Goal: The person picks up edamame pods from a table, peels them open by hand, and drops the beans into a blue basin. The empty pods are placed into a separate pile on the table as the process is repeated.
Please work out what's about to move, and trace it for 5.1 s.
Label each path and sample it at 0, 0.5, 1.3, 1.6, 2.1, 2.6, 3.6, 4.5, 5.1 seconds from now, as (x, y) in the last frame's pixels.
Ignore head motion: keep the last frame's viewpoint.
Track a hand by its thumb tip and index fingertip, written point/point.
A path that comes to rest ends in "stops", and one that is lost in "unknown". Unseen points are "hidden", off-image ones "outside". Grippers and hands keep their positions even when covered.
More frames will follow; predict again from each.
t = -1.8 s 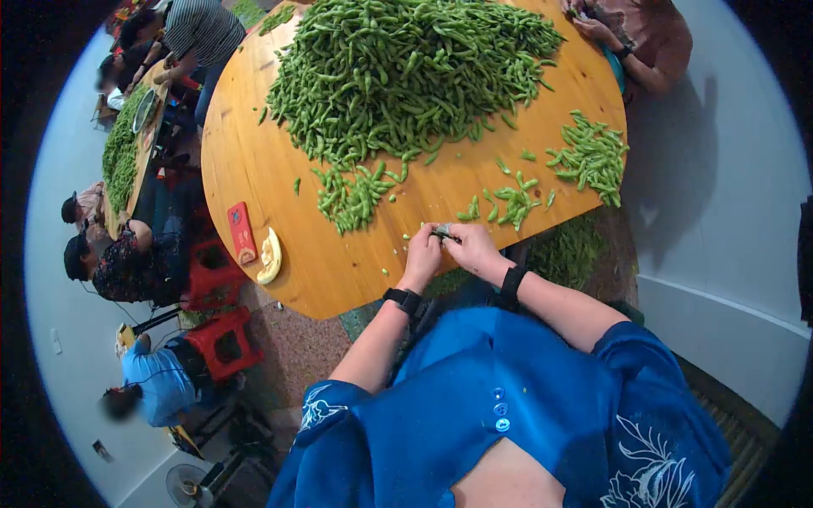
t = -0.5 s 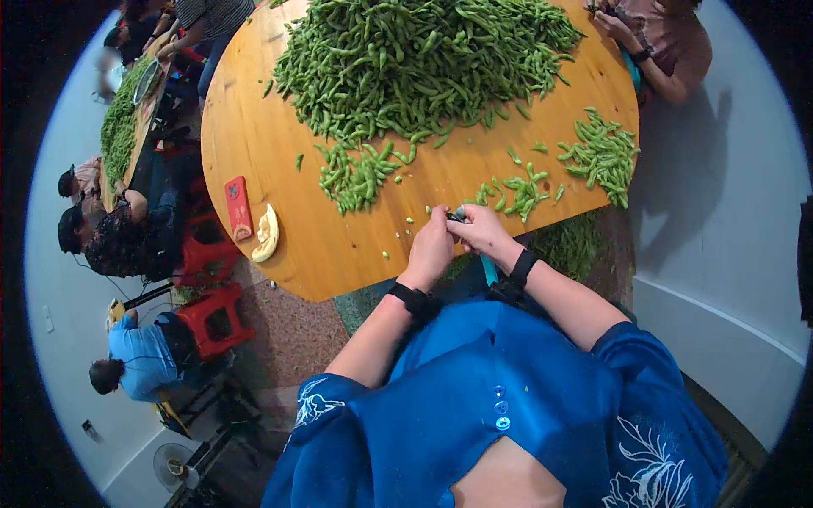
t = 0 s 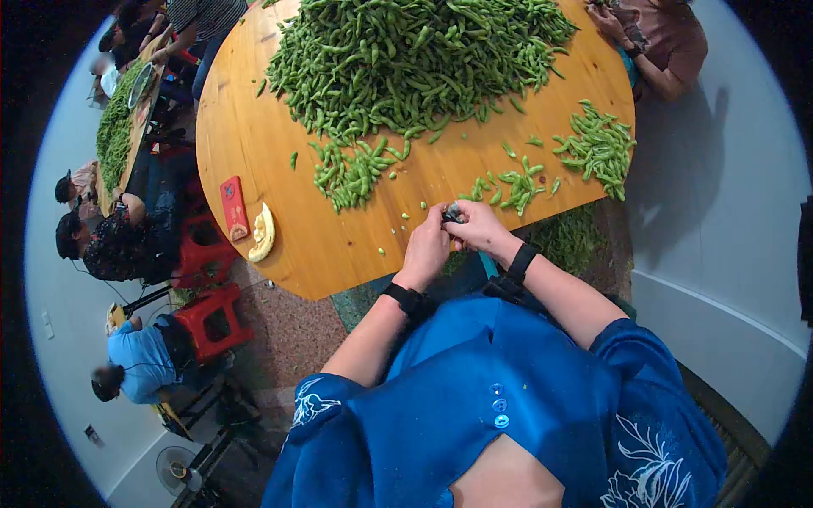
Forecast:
green edamame pod: (447, 216) (511, 182) hidden hidden hidden hidden hidden hidden hidden
green edamame pod: hidden hidden hidden (424, 164) (438, 193) (438, 198) (435, 193) (491, 179) hidden
left hand: (443, 227)/(445, 208) (381, 237)/(373, 226) (407, 151)/(402, 145) (429, 167)/(427, 160) (438, 199)/(441, 182) (433, 204)/(435, 191) (429, 196)/(435, 182) (398, 164)/(405, 154) (432, 198)/(440, 181)
right hand: (442, 224)/(444, 221) (504, 181)/(509, 181) (493, 193)/(495, 200) (468, 182)/(464, 188) (451, 199)/(449, 209) (450, 205)/(441, 206) (445, 200)/(433, 194) (494, 186)/(489, 189) (449, 196)/(446, 206)

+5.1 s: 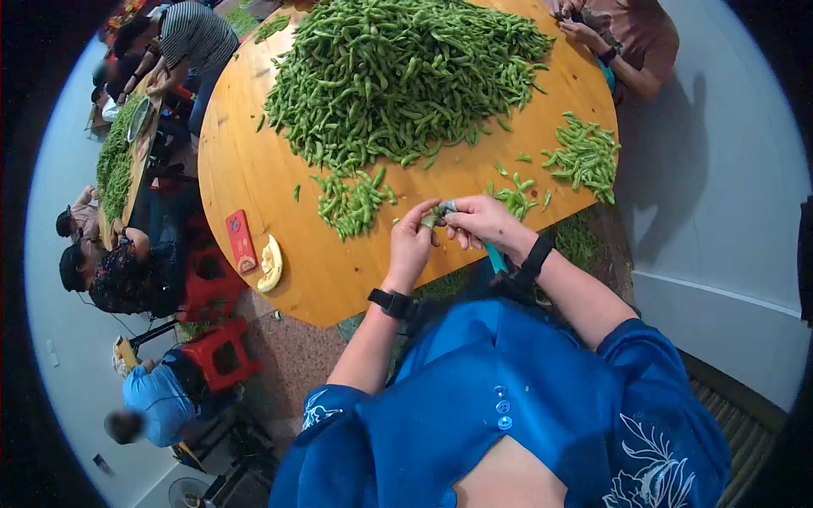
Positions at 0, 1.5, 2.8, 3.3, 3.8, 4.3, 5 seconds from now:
green edamame pod: (434, 213) (437, 215) (497, 197) hidden hidden hidden hidden
green edamame pod: hidden hidden hidden (438, 207) (439, 224) (436, 216) (430, 215)
left hand: (433, 220)/(439, 203) (427, 221)/(436, 206) (390, 189)/(381, 190) (437, 214)/(436, 205) (437, 231)/(435, 220) (431, 220)/(438, 210) (430, 228)/(437, 218)
right hand: (449, 216)/(446, 226) (446, 218)/(435, 214) (497, 196)/(494, 199) (450, 212)/(447, 220) (449, 229)/(449, 237) (448, 221)/(442, 224) (441, 219)/(433, 218)

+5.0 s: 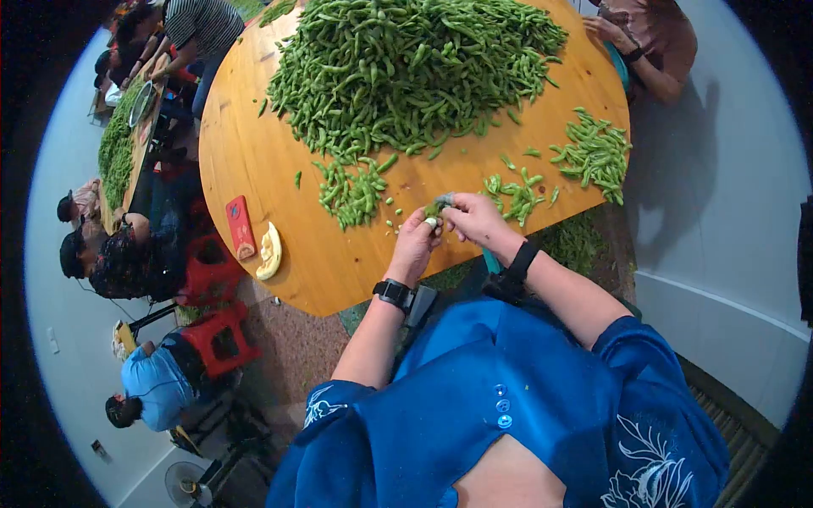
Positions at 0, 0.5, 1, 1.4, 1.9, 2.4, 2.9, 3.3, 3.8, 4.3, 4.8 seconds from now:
green edamame pod: (433, 208) (503, 189) hidden hidden hidden hidden hidden hidden hidden hidden hidden
small pile of empty pods: (520, 196) (520, 196) (520, 190) (536, 171) (551, 181) stops
green edamame pod: hidden hidden hidden hidden hidden (460, 191) (455, 215) (453, 211) (446, 218) (470, 203) (481, 204)
left hand: (433, 221)/(441, 212) (396, 209)/(384, 194) (441, 223)/(438, 214) (457, 218)/(456, 205) (434, 169)/(432, 162) (456, 198)/(454, 187) (454, 223)/(454, 215) (444, 214)/(452, 208) (445, 217)/(453, 211) (428, 225)/(431, 221) (389, 166)/(386, 158)
right hand: (445, 213)/(437, 212) (505, 191)/(499, 186) (477, 204)/(483, 199) (535, 187)/(539, 185) (535, 192)/(534, 193) (471, 200)/(468, 210) (466, 221)/(467, 229) (467, 219)/(457, 221) (460, 223)/(451, 220) (474, 206)/(472, 207) (486, 197)/(486, 197)

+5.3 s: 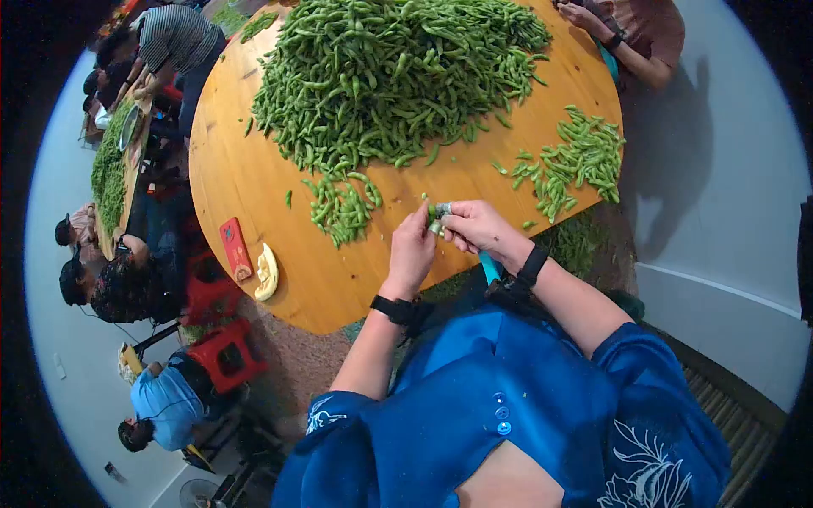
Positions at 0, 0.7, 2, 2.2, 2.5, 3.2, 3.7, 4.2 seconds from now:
green edamame pod: (433, 212) (435, 228) (430, 225) (431, 224) (432, 222) (450, 204) (486, 193) hidden
left hand: (431, 228)/(427, 200) (430, 238)/(438, 215) (425, 225)/(437, 225) (433, 229)/(438, 224) (434, 230)/(437, 222) (414, 235)/(416, 230) (378, 192)/(368, 191) (426, 214)/(417, 198)
right hand: (443, 220)/(442, 230) (451, 227)/(444, 232) (440, 226)/(435, 233) (440, 223)/(437, 232) (440, 222)/(436, 226) (454, 208)/(448, 209) (495, 193)/(499, 199) (438, 205)/(437, 214)

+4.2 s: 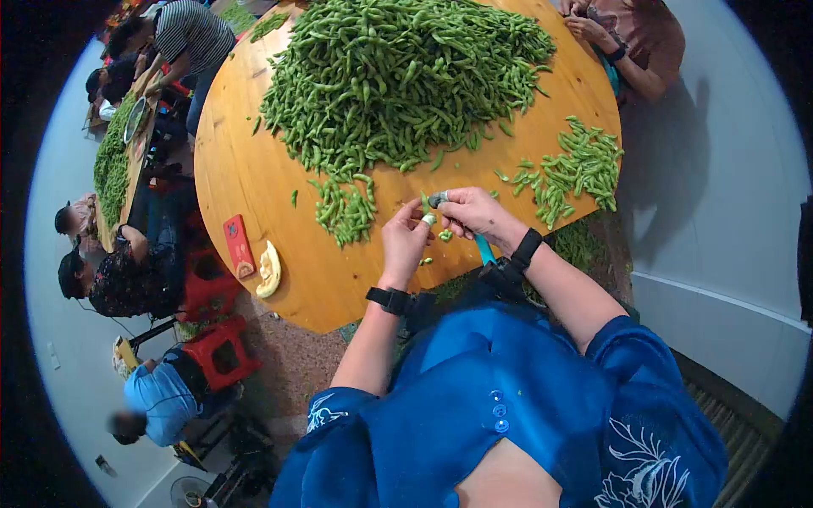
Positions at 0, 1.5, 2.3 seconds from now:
left hand: (430, 217)/(422, 201) (431, 215)/(435, 200) (422, 211)/(434, 215)

